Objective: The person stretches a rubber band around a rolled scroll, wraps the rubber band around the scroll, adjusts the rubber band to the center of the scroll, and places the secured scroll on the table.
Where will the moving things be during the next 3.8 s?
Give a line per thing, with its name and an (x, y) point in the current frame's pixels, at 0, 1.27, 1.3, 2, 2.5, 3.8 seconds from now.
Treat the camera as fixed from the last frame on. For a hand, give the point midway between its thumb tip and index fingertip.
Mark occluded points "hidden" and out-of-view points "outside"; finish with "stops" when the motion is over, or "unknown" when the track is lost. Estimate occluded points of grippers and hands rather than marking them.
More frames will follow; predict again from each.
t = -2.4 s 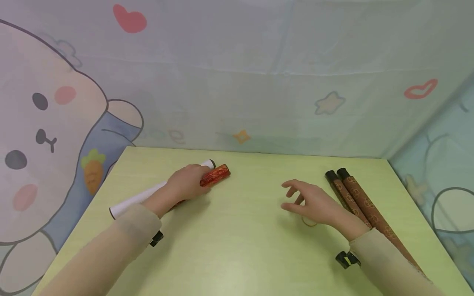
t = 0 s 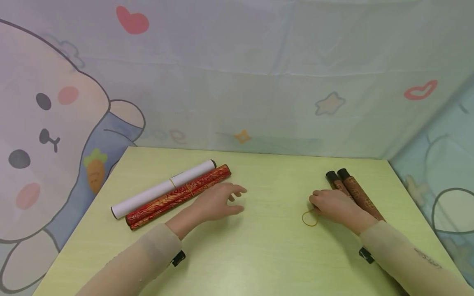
yellow rubber band: (312, 216) (289, 192) (288, 192) (276, 184) (268, 186) (252, 177)
left hand: (243, 196) (264, 188) (265, 188) (267, 183) (263, 180) (254, 164)
right hand: (310, 204) (294, 181) (293, 181) (281, 176) (279, 176) (278, 182)

